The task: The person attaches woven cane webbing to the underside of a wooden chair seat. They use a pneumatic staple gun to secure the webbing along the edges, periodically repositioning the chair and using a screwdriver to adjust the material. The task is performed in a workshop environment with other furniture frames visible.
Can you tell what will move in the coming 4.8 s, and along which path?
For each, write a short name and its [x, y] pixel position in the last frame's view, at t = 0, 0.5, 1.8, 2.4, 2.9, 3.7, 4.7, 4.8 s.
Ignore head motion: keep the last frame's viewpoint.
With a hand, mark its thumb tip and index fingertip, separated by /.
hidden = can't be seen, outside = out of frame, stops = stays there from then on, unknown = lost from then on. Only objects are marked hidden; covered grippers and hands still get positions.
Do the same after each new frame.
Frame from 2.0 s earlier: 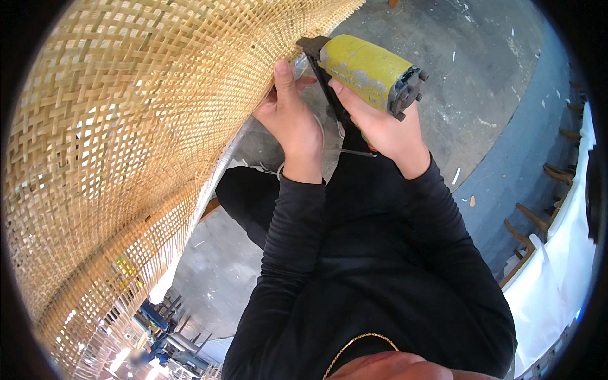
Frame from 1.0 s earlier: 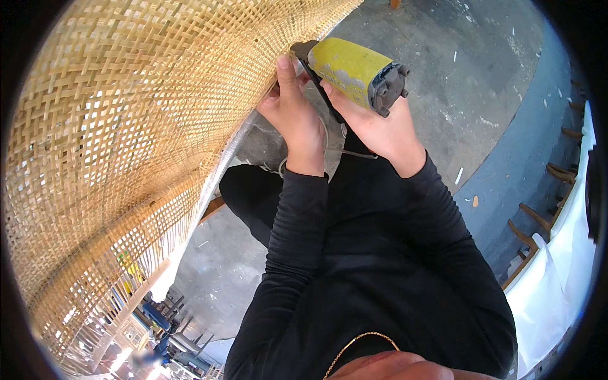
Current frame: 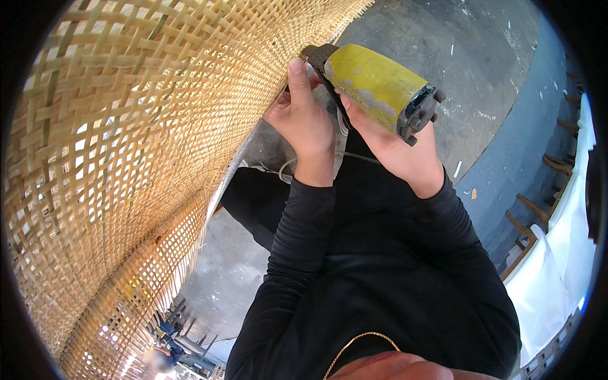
yellow pneumatic staple gun: [376, 87] [368, 91] [349, 96] [347, 100] [340, 108] [354, 117] [325, 113] [322, 117]
left hand: [293, 62]/[293, 55] [294, 64]/[293, 61] [274, 74]/[286, 65] [275, 77]/[281, 65] [267, 86]/[277, 71] [252, 113]/[246, 95] [247, 108]/[251, 100] [239, 110]/[244, 101]
right hand: [344, 115]/[349, 89] [341, 122]/[344, 98] [326, 122]/[328, 101] [323, 131]/[325, 109] [319, 141]/[322, 118] [328, 161]/[324, 133] [303, 145]/[304, 129] [302, 146]/[299, 126]

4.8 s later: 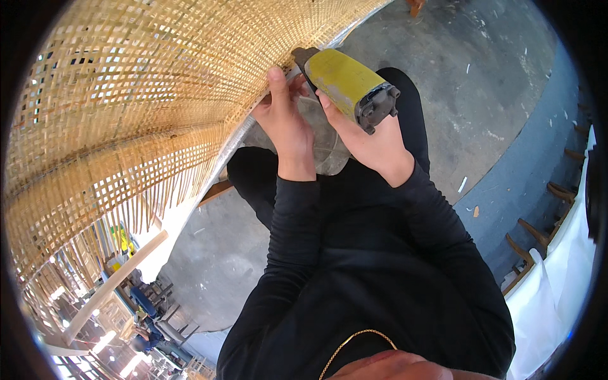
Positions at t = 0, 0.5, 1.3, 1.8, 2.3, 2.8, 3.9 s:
yellow pneumatic staple gun: [345, 84] [342, 90] [338, 92] [337, 93] [333, 103] [339, 109] [328, 105]
left hand: [271, 69]/[276, 65] [276, 72]/[280, 68] [279, 70]/[283, 68] [279, 69]/[284, 68] [276, 75]/[282, 73] [281, 79]/[282, 72] [270, 81]/[275, 74]
right hand: [323, 106]/[323, 89] [322, 119]/[327, 108] [316, 122]/[321, 112] [316, 121]/[319, 108] [316, 131]/[320, 110] [323, 130]/[317, 110] [304, 140]/[306, 125]

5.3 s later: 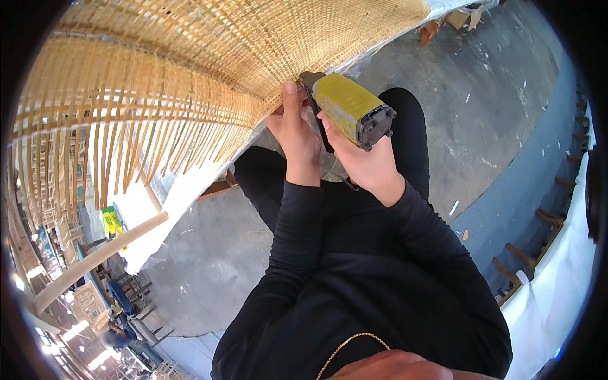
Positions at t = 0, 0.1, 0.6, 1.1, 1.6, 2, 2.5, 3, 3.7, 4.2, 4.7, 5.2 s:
yellow pneumatic staple gun: [349, 107] [348, 108] [350, 111] [346, 106] [341, 110] [338, 113] [334, 115] [322, 113] [361, 156] [373, 149] outside outside
wooden chair with cane webbing: [199, 57] [199, 57] [199, 57] [199, 57] [199, 57] [199, 57] [199, 57] [199, 57] [199, 57] [199, 57] [199, 57] [212, 55]
left hand: [288, 84]/[287, 78] [286, 83]/[285, 79] [289, 83]/[290, 83] [289, 82]/[285, 80] [289, 90]/[283, 83] [278, 93]/[275, 84] [265, 111]/[273, 80] [264, 113]/[272, 82] [311, 144]/[309, 128] [321, 112]/[288, 76] [215, 230]/[189, 193] [256, 130]/[220, 110]
right hand: [325, 127]/[323, 108] [325, 131]/[323, 110] [327, 131]/[324, 111] [320, 128]/[321, 112] [316, 135]/[316, 119] [313, 137]/[312, 119] [309, 138]/[305, 121] [307, 139]/[307, 127] [349, 160]/[350, 144] [359, 152]/[361, 138] outside outside

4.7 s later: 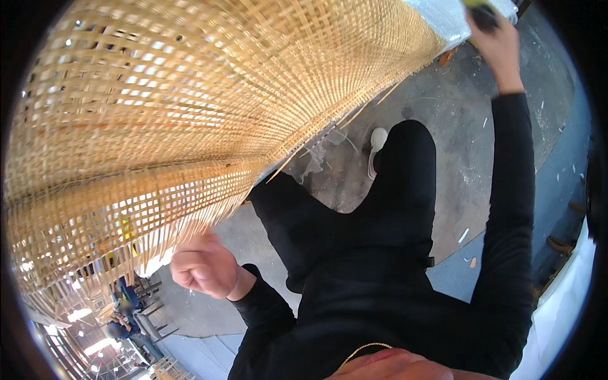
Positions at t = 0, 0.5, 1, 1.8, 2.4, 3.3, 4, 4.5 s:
yellow pneumatic staple gun: [480, 9] [472, 17] [456, 32] stops
wooden chair with cane webbing: [199, 104] [205, 125] [204, 124] [209, 119] [212, 127] [214, 122] [206, 125] [207, 110]
left hand: [217, 277]/[194, 247] [253, 188]/[220, 165] [244, 183]/[194, 154] [241, 179]/[194, 153] [239, 181]/[191, 156] [237, 180]/[188, 155] [238, 178]/[193, 153] [248, 168]/[219, 151]
right hand: [466, 16]/[470, 4] outside outside [378, 37]/outside [370, 65]/[369, 16] [388, 62]/[389, 27] [392, 60]/[390, 28] [393, 61]/[393, 22]

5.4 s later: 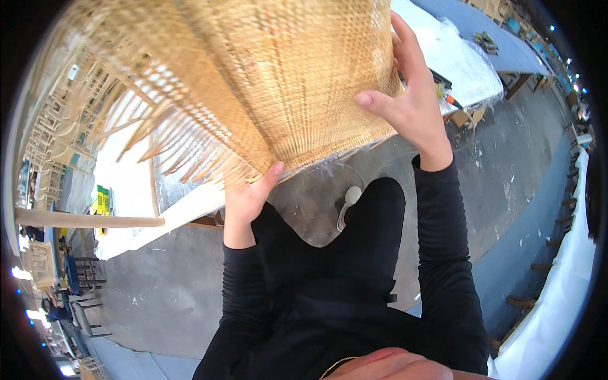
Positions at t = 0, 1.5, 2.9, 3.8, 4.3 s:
wooden chair with cane webbing: [252, 95] [148, 112] [210, 111] [218, 116] [229, 133]
left hand: [278, 166]/[264, 148] [195, 212]/[189, 199] unknown

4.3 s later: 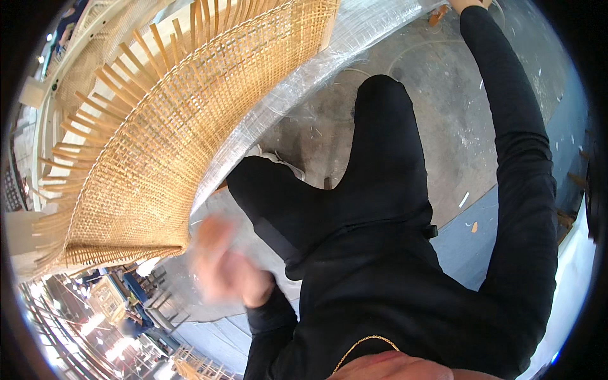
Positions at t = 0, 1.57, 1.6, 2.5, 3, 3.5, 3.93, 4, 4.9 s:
left hand: [230, 253]/[213, 240] [278, 78]/[283, 79] [279, 79]/[283, 78] [284, 80]/[286, 79] [284, 78]/[285, 77] [289, 79]/[289, 78] [265, 92]/[275, 89] [256, 96]/[270, 92] [271, 94]/[284, 91]
right hand: outside [343, 104]/[340, 90] [345, 102]/[341, 88] [345, 98]/[341, 87] [343, 94]/[340, 82] [344, 94]/[340, 87] [339, 98]/[336, 83] [338, 99]/[335, 84] [345, 96]/[336, 99]

